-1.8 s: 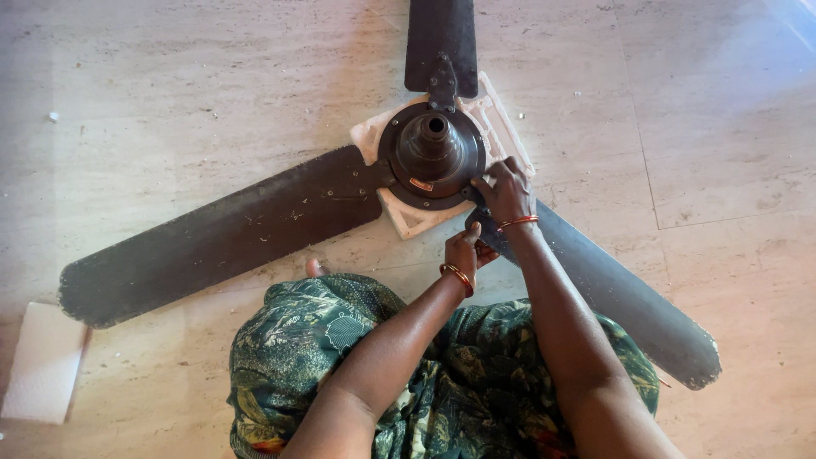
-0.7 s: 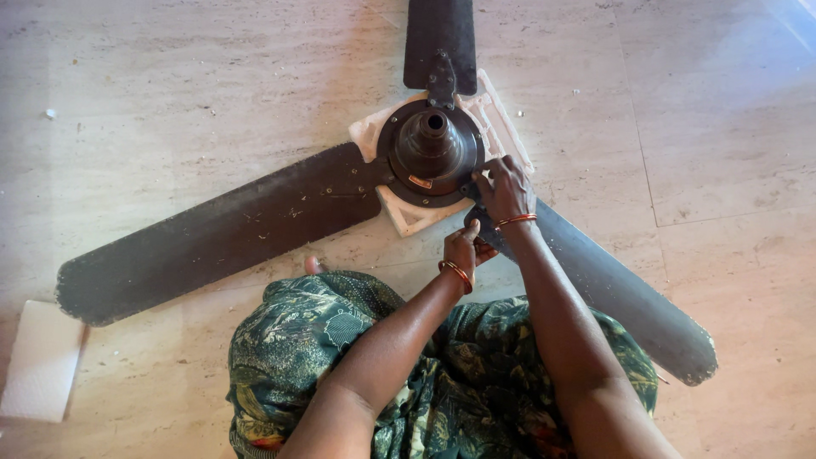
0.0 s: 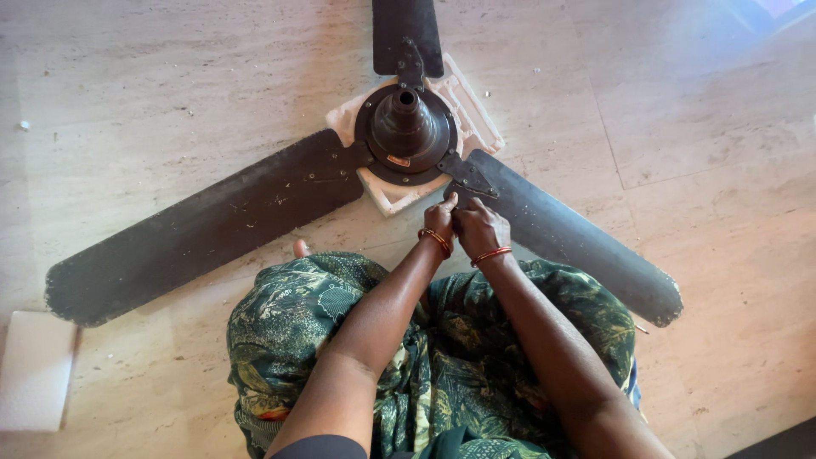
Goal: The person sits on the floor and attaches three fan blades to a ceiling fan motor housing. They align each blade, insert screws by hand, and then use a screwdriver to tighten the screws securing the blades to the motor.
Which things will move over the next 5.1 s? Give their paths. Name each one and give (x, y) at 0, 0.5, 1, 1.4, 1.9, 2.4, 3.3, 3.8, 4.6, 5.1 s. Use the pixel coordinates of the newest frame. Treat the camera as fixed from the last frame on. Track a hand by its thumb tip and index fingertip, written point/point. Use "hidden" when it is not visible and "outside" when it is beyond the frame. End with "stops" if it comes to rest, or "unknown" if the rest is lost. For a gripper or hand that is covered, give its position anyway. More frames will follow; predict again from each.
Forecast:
right hand: (458, 223)/(455, 219) (468, 179)/(467, 173) (441, 159)/(441, 154) (443, 161)/(444, 156) (452, 158)/(454, 147) (448, 160)/(445, 153) (442, 158)/(445, 153) stops

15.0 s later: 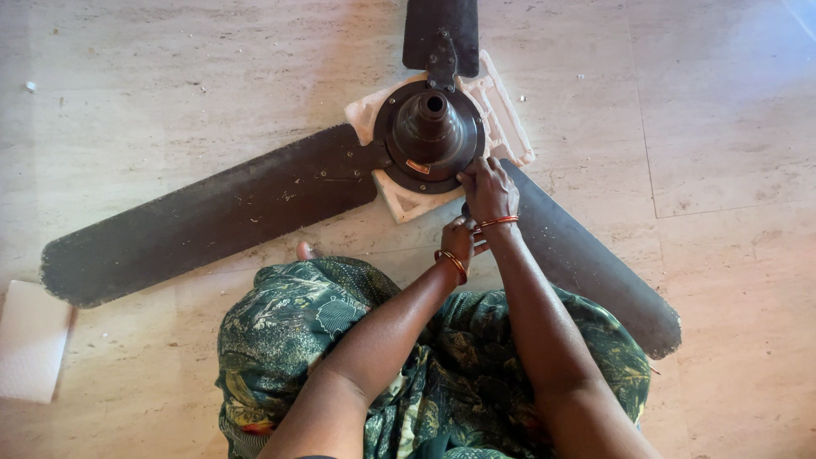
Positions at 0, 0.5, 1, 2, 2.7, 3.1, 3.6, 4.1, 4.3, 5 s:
left hand: (473, 218)/(476, 215) (475, 218)/(483, 216) (473, 217)/(482, 216) (473, 218)/(481, 217) (481, 222)/(488, 225) stops
right hand: (460, 177)/(472, 175) (462, 180)/(473, 174) (462, 178)/(473, 177) (464, 174)/(472, 175) (475, 165)/(481, 161) stops

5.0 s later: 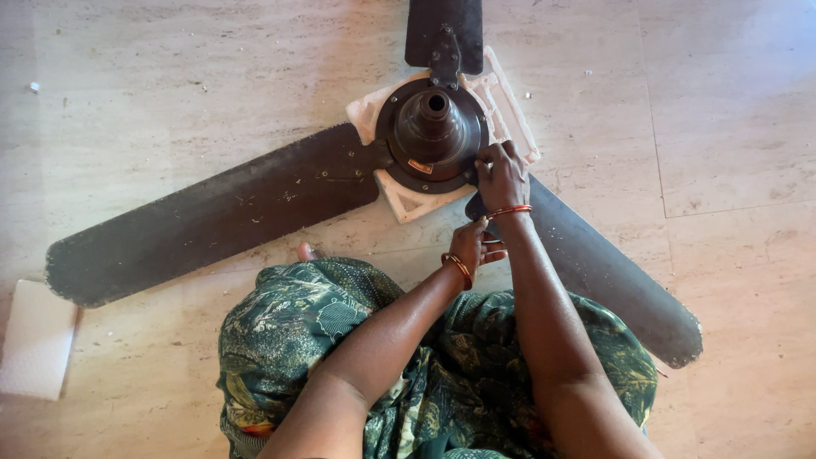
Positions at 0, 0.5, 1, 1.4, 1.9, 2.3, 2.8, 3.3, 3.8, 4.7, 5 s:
dark brown fan blade: (590, 261) (590, 261) (590, 260) (589, 261) (591, 260) (593, 261) (591, 262) (591, 261) (589, 262) (587, 235) (587, 235)
left hand: (484, 218)/(495, 222) (484, 217)/(493, 225) (483, 216)/(494, 225) (481, 218)/(496, 224) (482, 218)/(494, 225) (486, 216)/(498, 225) (485, 219)/(497, 223) (483, 215)/(496, 224) (482, 220)/(495, 222) (486, 291)/(482, 276) (491, 325)/(491, 307)
right hand: (479, 162)/(486, 156) (478, 163)/(486, 158) (466, 179)/(473, 171) (465, 178)/(473, 173) (470, 176)/(475, 173) (485, 163)/(488, 156) (484, 162)/(488, 159) (468, 178)/(477, 169) (467, 175)/(478, 173) (556, 354)/(564, 343) (681, 378)/(684, 372)

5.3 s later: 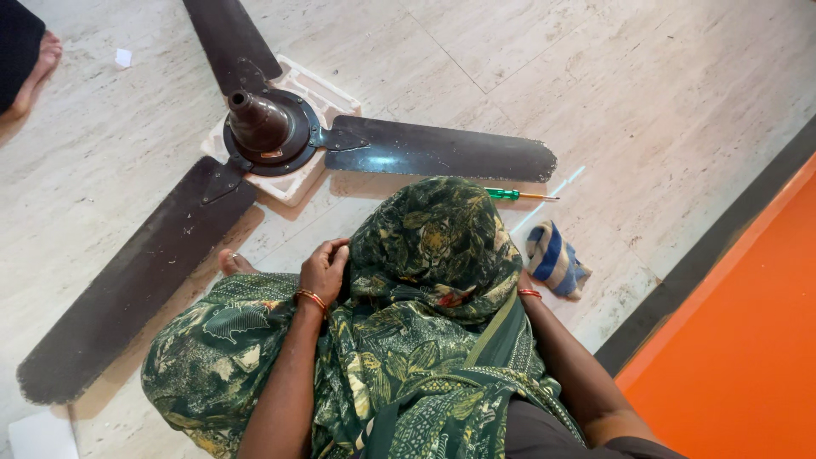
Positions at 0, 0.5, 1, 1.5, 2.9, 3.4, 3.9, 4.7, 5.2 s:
green-handled screwdriver: (516, 195) (516, 195) (526, 226) hidden (364, 220) (372, 211) (358, 215) (340, 239) (346, 240)
left hand: (345, 250)/(346, 244) (346, 258)/(346, 253) (343, 261)/(344, 256) (342, 259)/(342, 253) outside unknown
right hand: (504, 268)/(506, 260) (480, 221)/(482, 202) (478, 220)/(481, 204) (512, 261)/(514, 246) (362, 213)/(379, 200) (371, 201)/(388, 190) (355, 209)/(368, 194) (339, 235)/(351, 219) (345, 240)/(354, 223)

